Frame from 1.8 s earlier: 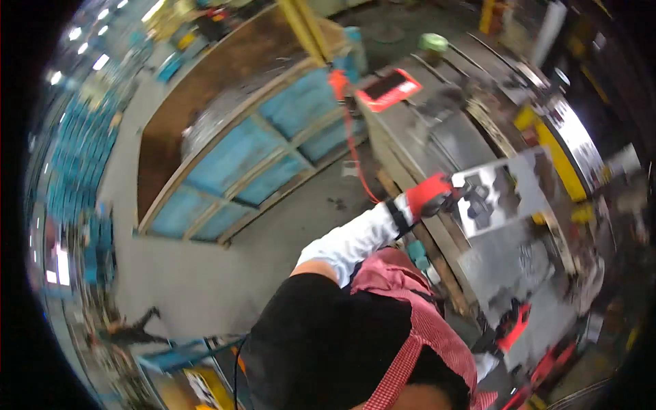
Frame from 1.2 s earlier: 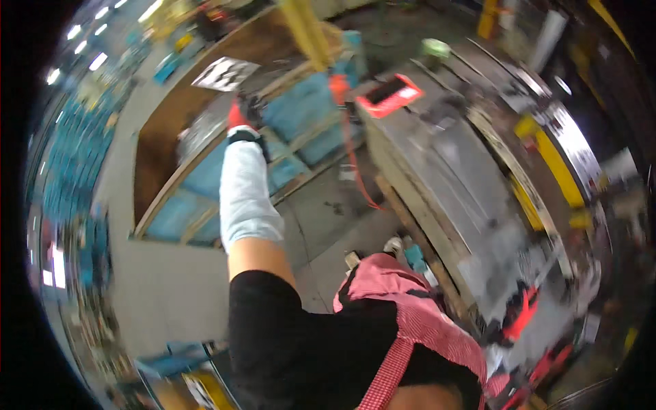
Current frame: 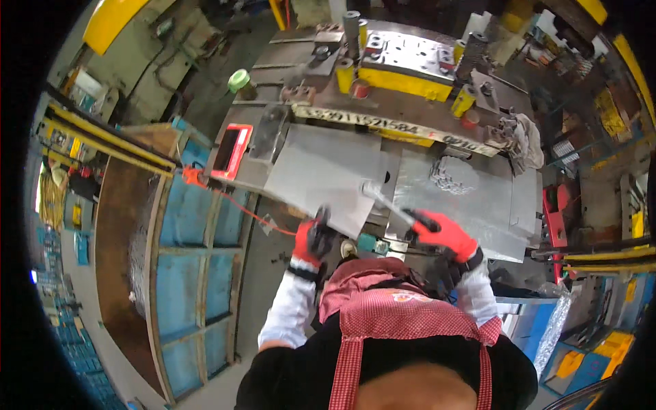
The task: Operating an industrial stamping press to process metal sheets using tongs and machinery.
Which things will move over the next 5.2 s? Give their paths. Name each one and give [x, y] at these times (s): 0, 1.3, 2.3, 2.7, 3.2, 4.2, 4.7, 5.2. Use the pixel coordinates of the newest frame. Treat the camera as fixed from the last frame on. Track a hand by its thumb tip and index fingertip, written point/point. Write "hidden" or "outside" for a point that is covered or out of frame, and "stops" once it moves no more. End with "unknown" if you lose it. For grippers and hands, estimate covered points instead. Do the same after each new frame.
metal pickup tongs: [393, 206] [464, 144] [488, 215] [487, 214] [488, 214] [441, 68] [486, 190] [483, 204]
rectangular metal sheet: [324, 182] [411, 80] [405, 74] [405, 76] [408, 77] [413, 78] [408, 78] [411, 61]
small stamped metal plate: hidden hidden hidden hidden hidden [418, 46] [468, 154] [457, 171]
left hand: [332, 229]/[329, 212] [393, 102]/[406, 104] [386, 95]/[400, 96] [387, 95]/[398, 94] [384, 96]/[397, 96] [396, 100]/[407, 105] [390, 96]/[406, 105] [388, 74]/[405, 78]
right hand: [421, 240]/[411, 213] [466, 185]/[465, 171] [478, 228]/[477, 229] [477, 227]/[475, 232] [477, 227]/[476, 230] [441, 95]/[441, 86] [479, 219]/[486, 200] [478, 227]/[473, 229]

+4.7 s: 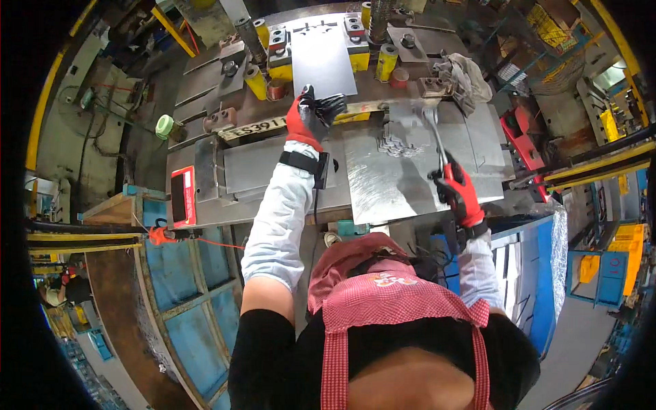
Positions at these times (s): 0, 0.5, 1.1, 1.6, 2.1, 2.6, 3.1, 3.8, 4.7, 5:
metal pickup tongs: [439, 143] [441, 156] [452, 164] [453, 163] [453, 164] [452, 164] [442, 120] [410, 87] [437, 160] [435, 165]
rectangular metal sheet: [322, 59] [320, 41] stops
small stamped metal plate: [408, 113] [404, 133] [404, 133] [404, 133] [404, 133] [404, 133] [404, 133] hidden hidden hidden
small stamped metal plate: hidden hidden hidden hidden hidden hidden [317, 29] [371, 51] [404, 134] [404, 134]
left hand: [306, 85]/[327, 88] [298, 65]/[318, 61] [307, 214]/[297, 196] [305, 211]/[298, 196] [306, 212]/[297, 197] [306, 211]/[297, 197] [308, 214]/[299, 197] [321, 94]/[333, 93] [319, 65]/[337, 66] [314, 68]/[332, 68]
right hand: [441, 176]/[442, 153] [444, 182]/[440, 185] [448, 181]/[447, 183] [448, 180]/[447, 182] [449, 182]/[447, 182] [448, 182]/[447, 181] [432, 160]/[440, 134] [419, 137]/[420, 107] [436, 190]/[435, 192] [433, 195]/[432, 195]

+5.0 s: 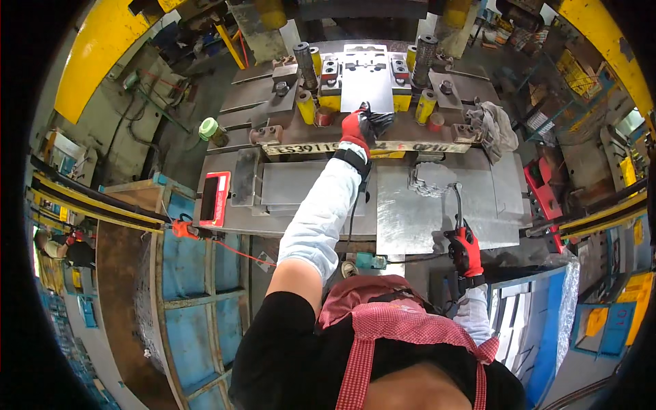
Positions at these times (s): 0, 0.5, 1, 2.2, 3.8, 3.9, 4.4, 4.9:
metal pickup tongs: [459, 207] [460, 194] [392, 206] [456, 142] [471, 206] [471, 205] [471, 206] [473, 173]
rectangular metal sheet: [366, 80] [307, 112] [365, 190] [369, 94] [370, 100] [370, 98] [368, 91] [372, 91]
left hand: [361, 103]/[377, 105] [271, 128]/[267, 115] [328, 127]/[338, 126] [350, 123]/[369, 126] [352, 121]/[373, 121] [347, 121]/[367, 121] [346, 120]/[359, 121] [352, 122]/[370, 121]
right hand: [454, 235]/[453, 235] [458, 239]/[465, 207] [422, 248]/[413, 211] [453, 175]/[453, 160] [464, 221]/[464, 225] [462, 222]/[464, 225] [462, 223]/[463, 225] [467, 198]/[467, 188]

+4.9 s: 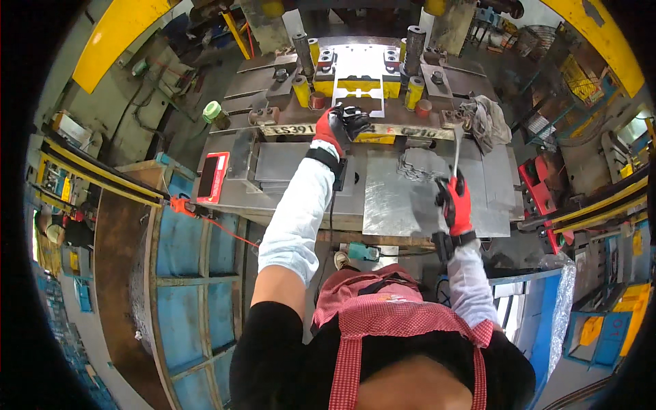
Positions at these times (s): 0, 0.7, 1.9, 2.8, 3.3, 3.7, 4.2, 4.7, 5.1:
metal pickup tongs: [456, 156] [444, 129] [379, 171] [354, 181] [395, 166] [377, 120] [378, 113] [462, 184] [461, 192]
rectangular metal sheet: [359, 79] [358, 86] [123, 271] hidden hidden hidden hidden hidden hidden
rectangular metal sheet: [284, 162] [284, 162] [284, 162] [292, 174] [347, 105] [345, 74] [349, 79] [355, 82] [356, 81]
small stamped metal plate: [359, 55] [419, 94] [420, 161] stops
left hand: [338, 106]/[356, 106] [335, 114]/[354, 115] [198, 247]/[206, 236] [298, 194]/[311, 195] [327, 120]/[336, 114] [332, 83]/[340, 87] [341, 108]/[355, 111] [341, 105]/[355, 107] [338, 103]/[349, 102]
right hand: [450, 180]/[450, 171] [444, 163]/[443, 147] [391, 208]/[389, 192] [379, 207]/[378, 188] [409, 211]/[402, 183] [394, 153]/[390, 145] [394, 152]/[394, 152] [455, 203]/[455, 204] [456, 209]/[456, 208]

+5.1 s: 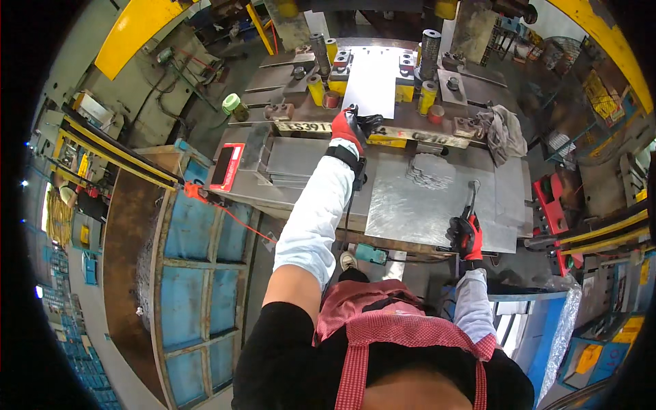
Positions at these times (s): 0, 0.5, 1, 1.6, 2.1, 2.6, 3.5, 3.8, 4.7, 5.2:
metal pickup tongs: [470, 202] [473, 202] [472, 203] [470, 204] [442, 132] [416, 80] [472, 201] stops
rectangular metal sheet: [371, 83] [372, 82] [373, 81] [373, 82] [372, 82] [373, 86] [370, 70] stops
small stamped metal plate: hidden hidden hidden hidden hidden [392, 50] [432, 167] stops
left hand: [354, 104]/[365, 103] [354, 103]/[363, 101] [356, 103]/[366, 101] [356, 103]/[364, 101] [357, 105]/[368, 105] [357, 109]/[373, 114] [354, 86]/[369, 85] [328, 169]/[327, 164] [321, 207]/[321, 192] [323, 208]/[323, 192]
right hand: [464, 219]/[464, 218] [464, 219]/[465, 219] [465, 218]/[464, 220] [467, 216]/[460, 221] [438, 170]/[442, 148] [424, 114]/[412, 104] [465, 224]/[464, 219] [467, 225]/[466, 225] [466, 222]/[465, 218] [468, 222]/[464, 219]

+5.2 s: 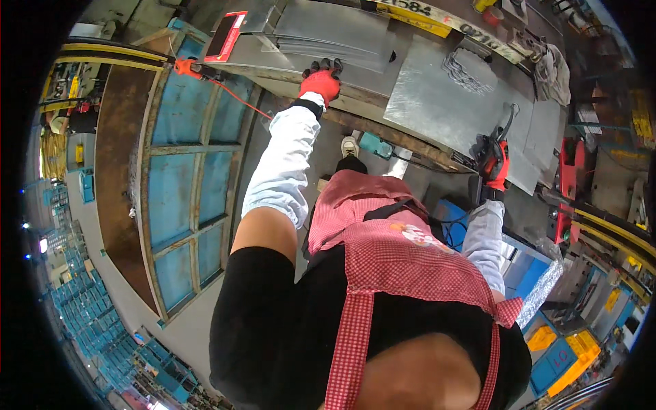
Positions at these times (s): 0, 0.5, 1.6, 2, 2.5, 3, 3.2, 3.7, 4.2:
metal pickup tongs: [506, 126] [507, 127] [506, 125] [506, 125] outside outside [504, 89] [507, 81] [423, 60]
rectangular metal sheet: outside outside outside outside outside outside outside outside [385, 38]
small stamped metal plate: hidden hidden hidden hidden outside outside [492, 40] [479, 52] [479, 52]
left hand: [337, 81]/[339, 64] [335, 81]/[339, 61] [339, 85]/[337, 69] [339, 84]/[338, 68] [340, 85]/[336, 76] outside/[407, 2] outside outside outside
right hand: [497, 142]/[493, 136] [493, 141]/[493, 140] [492, 140]/[493, 139] [493, 142]/[494, 138] [485, 12]/[484, 5] [491, 34]/[490, 20] [497, 115]/[498, 100] [491, 125]/[506, 94] [449, 117]/[456, 74]

